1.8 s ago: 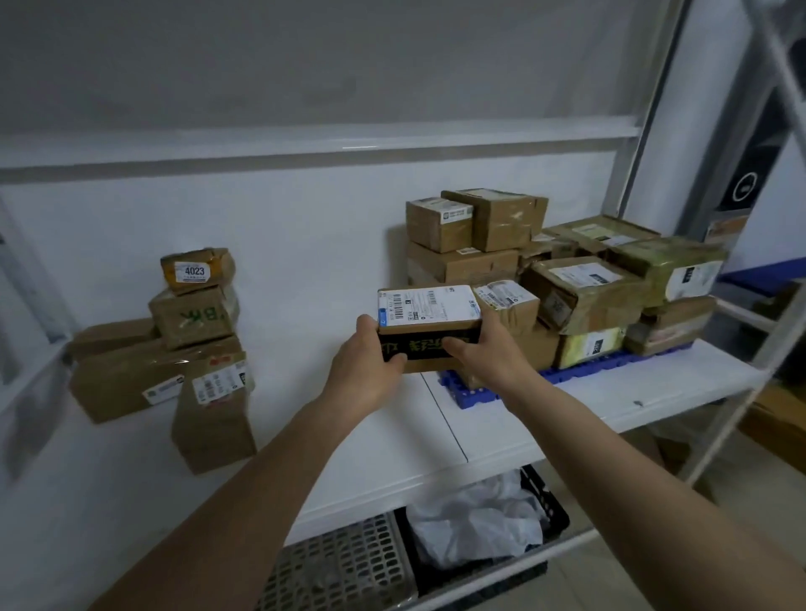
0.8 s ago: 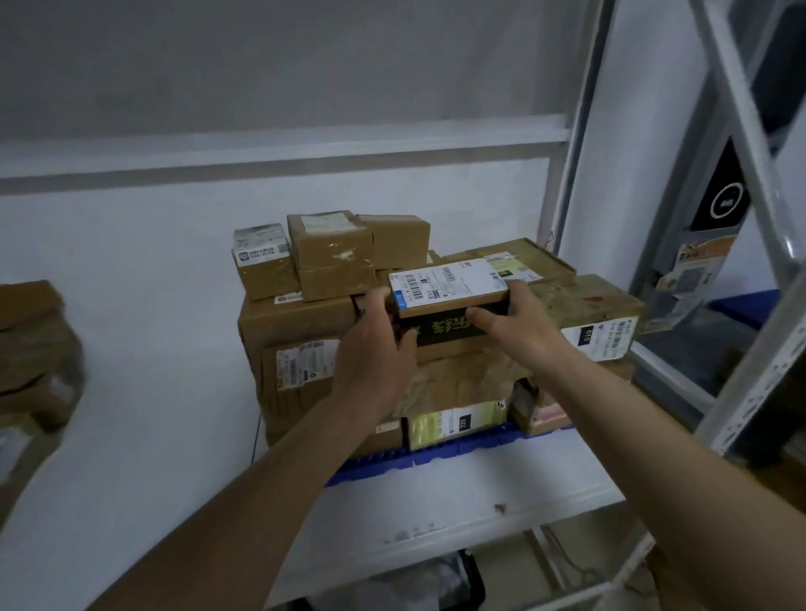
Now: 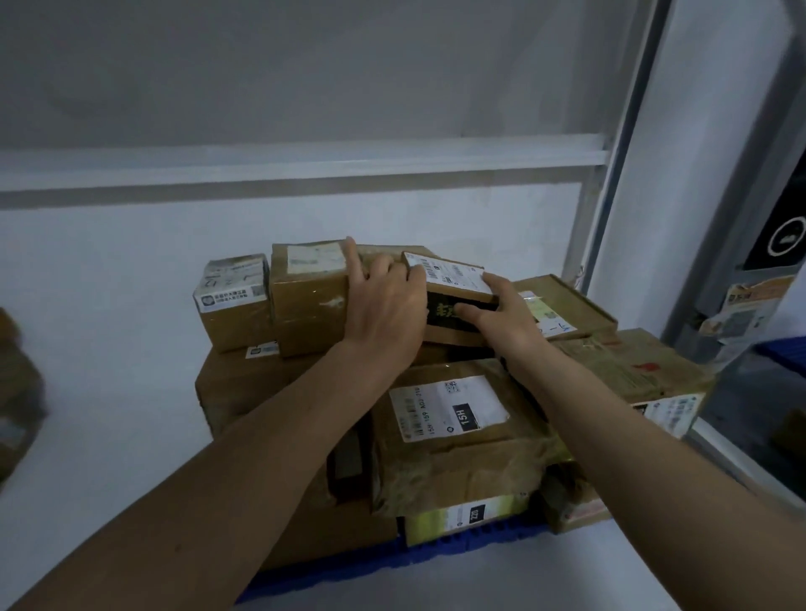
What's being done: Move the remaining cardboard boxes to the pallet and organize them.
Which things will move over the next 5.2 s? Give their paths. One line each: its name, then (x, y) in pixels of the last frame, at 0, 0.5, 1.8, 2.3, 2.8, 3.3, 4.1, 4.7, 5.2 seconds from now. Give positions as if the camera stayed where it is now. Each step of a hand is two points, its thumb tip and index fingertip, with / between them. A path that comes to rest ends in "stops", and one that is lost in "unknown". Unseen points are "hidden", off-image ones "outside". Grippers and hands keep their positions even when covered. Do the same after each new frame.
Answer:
small cardboard box with black printed side: (447, 300) (423, 297) (415, 298) (421, 302) stops
cardboard box with 070 label: outside outside outside outside outside outside outside outside (14, 514)
left hand: (420, 309)/(411, 272) (418, 309)/(389, 284) (384, 270)/(383, 269) (121, 473)/(123, 469) outside outside outside outside outside
right hand: (456, 302)/(482, 270) (440, 294)/(456, 267) (432, 279)/(436, 242) (182, 478)/(161, 416) outside outside outside outside outside

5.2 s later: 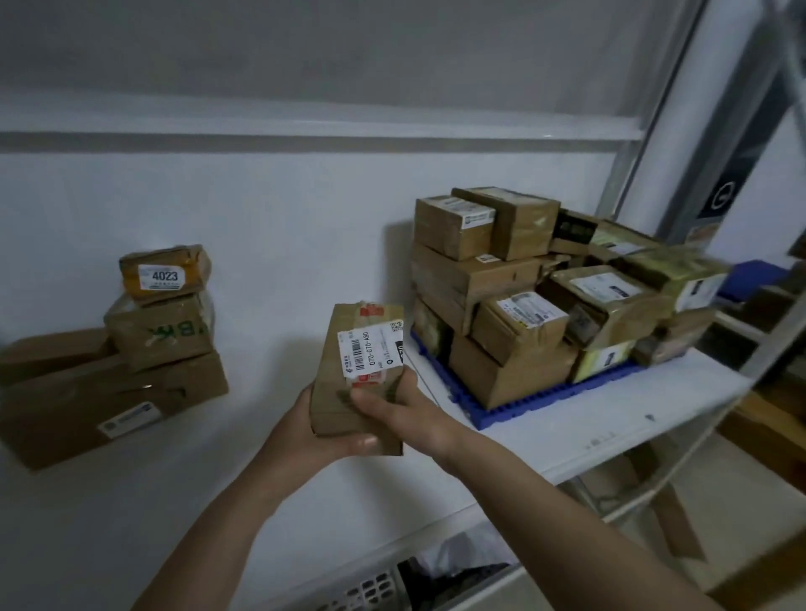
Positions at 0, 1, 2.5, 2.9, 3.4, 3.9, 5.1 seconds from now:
cardboard box with 070 label: (360, 373) (575, 276) (550, 269) (553, 268) (560, 271) stops
left hand: (377, 444)/(357, 378) (551, 232)/(546, 256) (488, 256)/(485, 269) (491, 259)/(471, 279) (472, 277)/(448, 263) (347, 393)/(313, 373) (109, 396)/(59, 358)
right hand: (346, 391)/(380, 362) (635, 238)/(633, 250) (590, 245)/(597, 248) (601, 243)/(601, 247) (552, 255)/(550, 224) (391, 396)/(370, 340) (137, 354)/(168, 319)

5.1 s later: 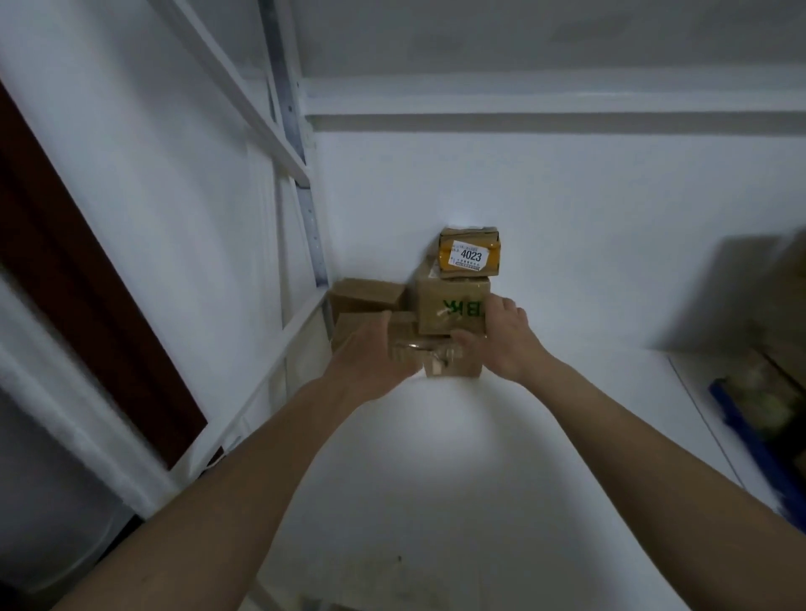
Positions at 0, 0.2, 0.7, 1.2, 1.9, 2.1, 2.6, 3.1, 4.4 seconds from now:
small orange-taped box with 4023 label: (469, 252) (469, 252) (477, 248) (574, 271) outside outside outside outside outside
left hand: (424, 361)/(393, 313) (455, 292)/(417, 263) (474, 217)/(479, 230) (567, 260)/(547, 272) outside outside unknown
right hand: (450, 330)/(474, 302) (471, 265)/(494, 252) (498, 225)/(500, 227) (633, 255)/(637, 260) outside unknown

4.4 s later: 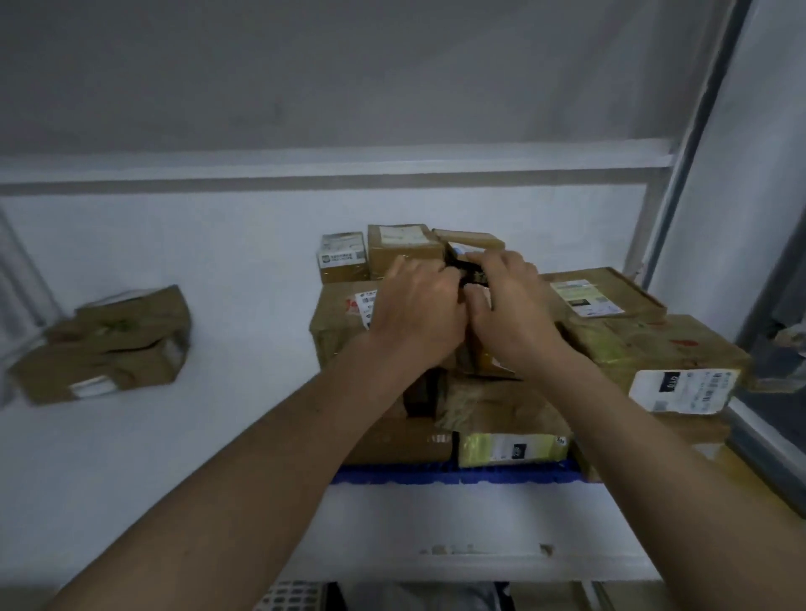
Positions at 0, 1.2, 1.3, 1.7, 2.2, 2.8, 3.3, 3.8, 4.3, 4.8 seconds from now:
small orange-taped box with 4023 label: (485, 340) hidden hidden hidden hidden hidden (517, 323) stops
cardboard box with green lettering: (132, 311) (132, 311) (132, 311) (132, 311) (132, 311) (128, 303) (108, 312) (151, 279) (422, 261) (635, 274)
left hand: (464, 288)/(455, 288) outside outside outside (57, 318)/(59, 323) (78, 300)/(85, 302) (44, 328)/(33, 336) (48, 316)/(71, 280) (391, 329)/(368, 263) (587, 309)/(571, 260)
right hand: (472, 285)/(472, 255) outside outside/(1, 426) (15, 417)/(65, 385) (106, 312)/(139, 311) (110, 299)/(141, 294) (75, 334)/(106, 320) (105, 322)/(158, 292) (456, 272)/(472, 258) (733, 269)/(714, 264)

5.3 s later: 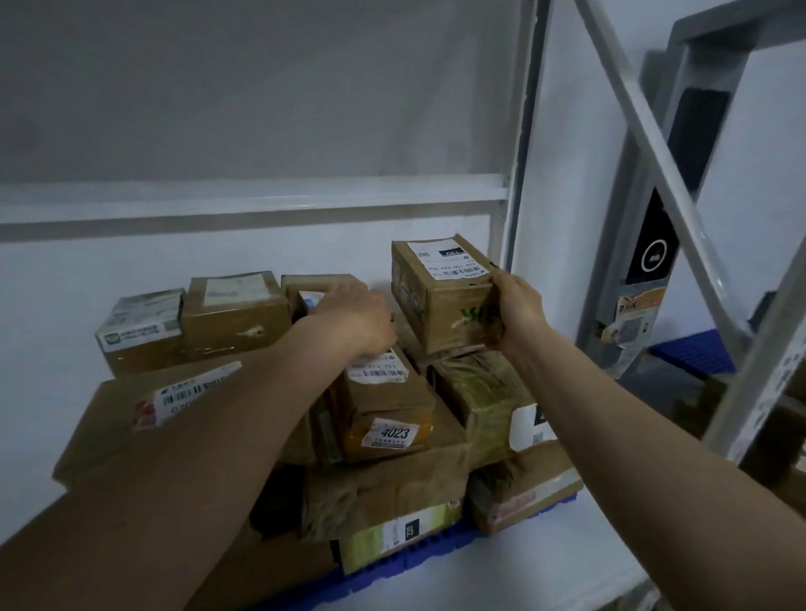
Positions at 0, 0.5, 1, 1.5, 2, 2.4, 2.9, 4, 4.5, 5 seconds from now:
small cardboard box with black printed side: (310, 302) (345, 305) (342, 305) (326, 311) stops
cardboard box with green lettering: (445, 292) (417, 306) (417, 310) (424, 312) stops
left hand: (393, 320)/(374, 302) (392, 341)/(359, 320) (389, 339)/(354, 310) (350, 318)/(326, 297) (37, 521)/outside outside unknown
right hand: (487, 275)/(480, 278) (447, 285)/(438, 292) (444, 289)/(442, 304) (359, 310)/(359, 270) (48, 507)/outside outside outside outside outside outside

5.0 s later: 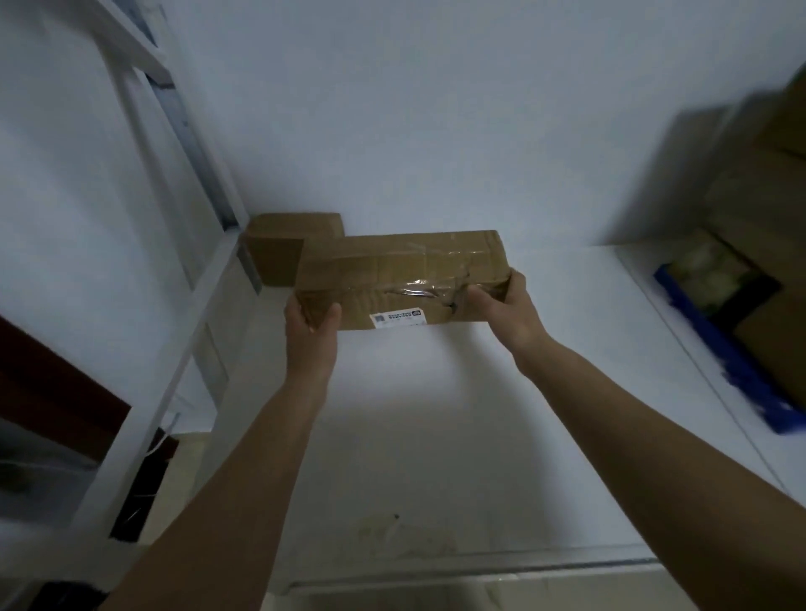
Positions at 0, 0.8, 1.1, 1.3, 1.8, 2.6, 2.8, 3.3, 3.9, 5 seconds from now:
long taped cardboard box: (403, 280) outside outside outside outside outside outside outside outside hidden
left hand: (334, 303)/(304, 285) (738, 491)/(685, 411) outside outside outside outside outside outside outside outside
right hand: (470, 288)/(492, 270) outside outside unknown

